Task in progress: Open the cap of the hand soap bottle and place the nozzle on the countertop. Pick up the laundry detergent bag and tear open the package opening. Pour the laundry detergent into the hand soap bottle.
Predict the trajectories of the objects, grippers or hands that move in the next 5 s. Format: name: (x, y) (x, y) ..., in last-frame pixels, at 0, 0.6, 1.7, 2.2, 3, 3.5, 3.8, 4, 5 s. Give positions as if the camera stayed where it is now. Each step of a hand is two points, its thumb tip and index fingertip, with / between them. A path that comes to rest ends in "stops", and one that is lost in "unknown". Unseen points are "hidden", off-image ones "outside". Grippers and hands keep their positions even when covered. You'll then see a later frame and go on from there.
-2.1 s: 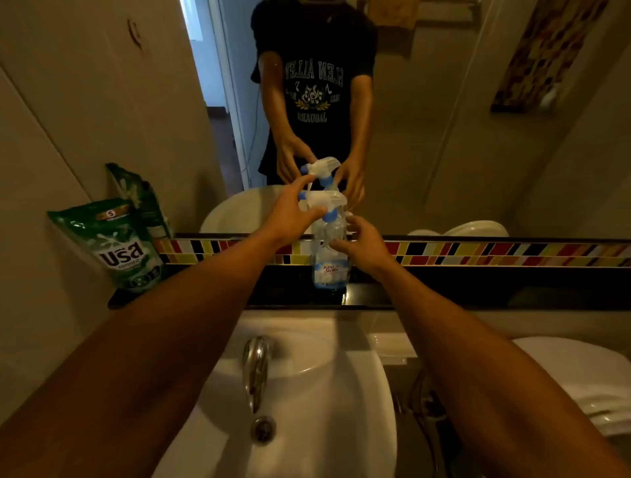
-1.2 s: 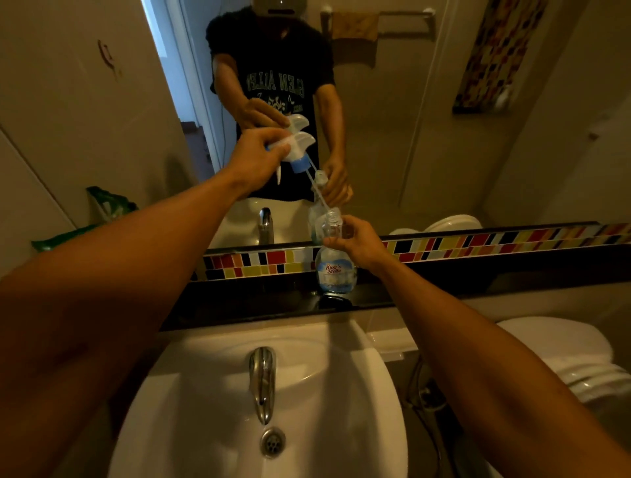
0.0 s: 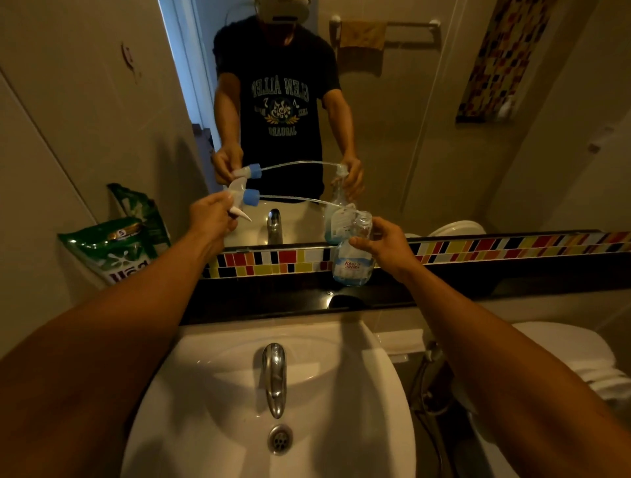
clear plastic spray bottle: (354, 255) (328, 267) (297, 267) stops
white and blue spray nozzle with tube: (239, 195) (245, 263) (248, 286) (245, 285) (241, 284) (241, 284) hidden hidden hidden
green laundry detergent pouch: (111, 251) (111, 251) (111, 251) (111, 251) (8, 252) outside (21, 286) (92, 297) (261, 291)
left hand: (231, 197)/(234, 194) (238, 268)/(240, 267) (245, 296)/(241, 290) (162, 282)/(157, 278) (102, 278)/(104, 274) (116, 265)/(124, 271) (152, 248)/(163, 253) (182, 240)/(191, 243) (217, 230)/(223, 216)
right hand: (354, 241)/(356, 223) (328, 251)/(328, 235) (303, 261)/(316, 243) (230, 283)/(229, 269) (154, 254)/(148, 253) (186, 260)/(183, 264) (225, 250)/(220, 252) (242, 252)/(255, 234) (249, 263)/(287, 236)

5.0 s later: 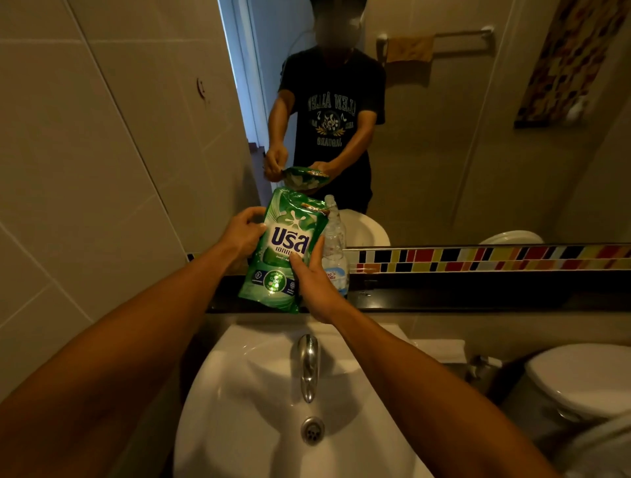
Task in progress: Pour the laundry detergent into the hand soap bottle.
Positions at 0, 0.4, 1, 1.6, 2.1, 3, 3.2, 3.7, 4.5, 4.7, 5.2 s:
green laundry detergent pouch: (284, 248) (282, 251) (282, 251) (280, 249) (280, 248) (278, 246) (277, 246) (275, 243) (274, 240) stops
left hand: (263, 226)/(268, 214) (263, 227)/(268, 214) (264, 226)/(271, 213) (265, 221)/(271, 208) (266, 220)/(273, 208) (266, 217)/(273, 205) (265, 217)/(272, 205) (262, 215)/(271, 203) (262, 212)/(270, 197) stops
right hand: (288, 255)/(322, 234) (284, 255)/(320, 234) (286, 257)/(318, 236) (286, 254)/(316, 234) (287, 254)/(312, 236) (284, 252)/(311, 236) (284, 251)/(311, 237) (283, 249)/(309, 232) stops

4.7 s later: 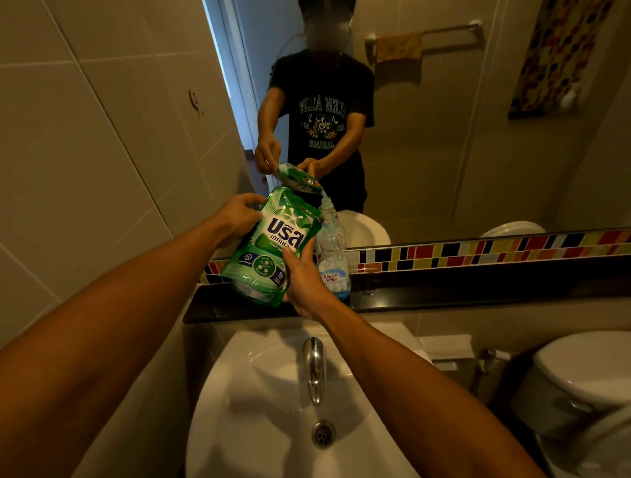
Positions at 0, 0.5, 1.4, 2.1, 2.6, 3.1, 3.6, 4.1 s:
green laundry detergent pouch: (273, 244) (272, 243) (270, 240) (269, 239) (269, 239) (269, 238) (277, 248) (293, 261)
left hand: (259, 217)/(267, 202) (258, 215)/(266, 201) (256, 210)/(265, 197) (256, 208)/(264, 195) (256, 208)/(264, 194) (257, 207)/(265, 194) (261, 219)/(267, 206) (268, 249)/(275, 246)
right hand: (282, 249)/(310, 233) (281, 248)/(308, 233) (280, 245)/(304, 228) (279, 243)/(303, 227) (280, 243)/(301, 227) (279, 243)/(299, 228) (283, 256)/(308, 237) (298, 272)/(328, 247)

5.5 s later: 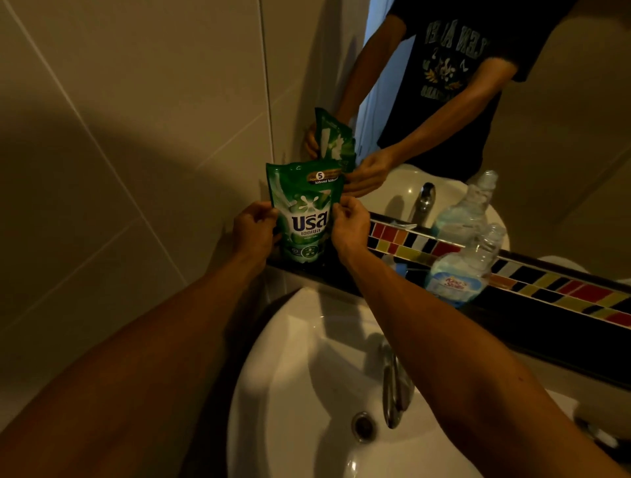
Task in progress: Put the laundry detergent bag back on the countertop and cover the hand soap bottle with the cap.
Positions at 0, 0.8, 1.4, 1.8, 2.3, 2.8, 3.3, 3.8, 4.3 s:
clear plastic spray bottle: (463, 270) (463, 270) (463, 270) (456, 271) (466, 279) (525, 334) (551, 377) (555, 383) (527, 365)
white and blue spray nozzle with tube: (390, 264) (393, 269) (394, 272) (393, 268) (389, 261) (399, 201) (431, 151) (457, 163) (542, 223)
left hand: (275, 213)/(277, 207) (326, 257)/(323, 247) (400, 272)/(383, 257) (400, 277)/(382, 260) (397, 271)/(386, 259) (410, 211)/(396, 189) (440, 168)/(429, 129) (466, 180)/(456, 134) (541, 250)/(551, 194)
right hand: (337, 207)/(330, 204) (370, 253)/(373, 239) (473, 280)/(504, 268) (459, 258)/(472, 239) (473, 259)/(481, 242) (529, 300)/(539, 284) (544, 342)/(553, 326) (545, 346)/(555, 322) (517, 324)/(527, 302)

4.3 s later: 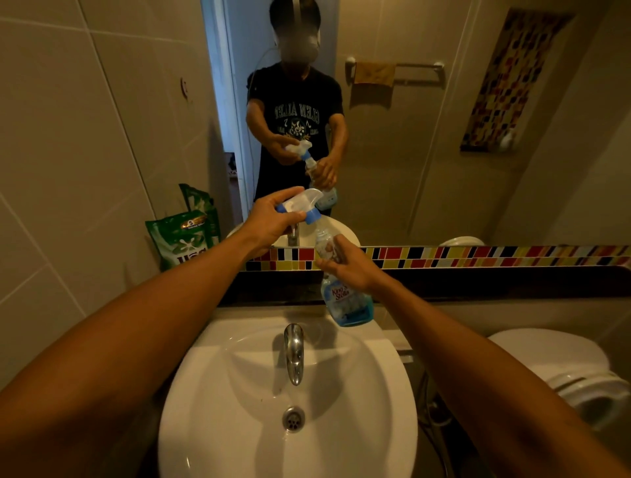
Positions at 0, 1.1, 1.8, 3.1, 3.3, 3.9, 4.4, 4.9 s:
clear plastic spray bottle: (343, 289) (335, 280) (334, 275) (329, 269) stops
left hand: (305, 216)/(303, 190) (313, 220)/(306, 193) (314, 210)/(306, 189) stops
right hand: (317, 260)/(323, 250) (306, 248)/(313, 237) (307, 241)/(314, 231) (305, 236)/(312, 226) (306, 236)/(313, 226) (302, 237)/(309, 227) stops

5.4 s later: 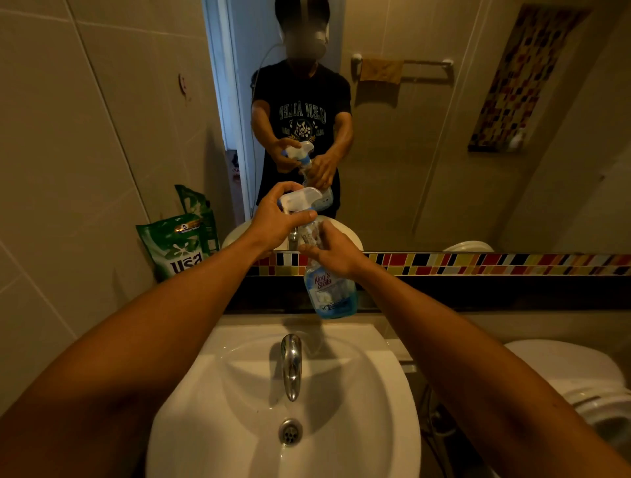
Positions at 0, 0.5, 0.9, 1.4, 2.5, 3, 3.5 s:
clear plastic spray bottle: (328, 281) (328, 282) (326, 283) (327, 284) (336, 274) (338, 273) (343, 267)
white and blue spray nozzle with tube: (301, 201) (301, 203) (299, 203) (298, 204) (333, 218) (341, 228) (345, 225)
left hand: (313, 215)/(302, 191) (313, 214)/(303, 191) (313, 215)/(302, 193) (310, 219)/(301, 195) (299, 267)/(297, 252) (332, 277)/(326, 261) (338, 271)/(331, 261)
right hand: (300, 245)/(308, 233) (300, 246)/(308, 234) (298, 247)/(307, 236) (298, 248)/(307, 238) (325, 254)/(330, 235) (335, 256)/(337, 242) (341, 249)/(343, 233)

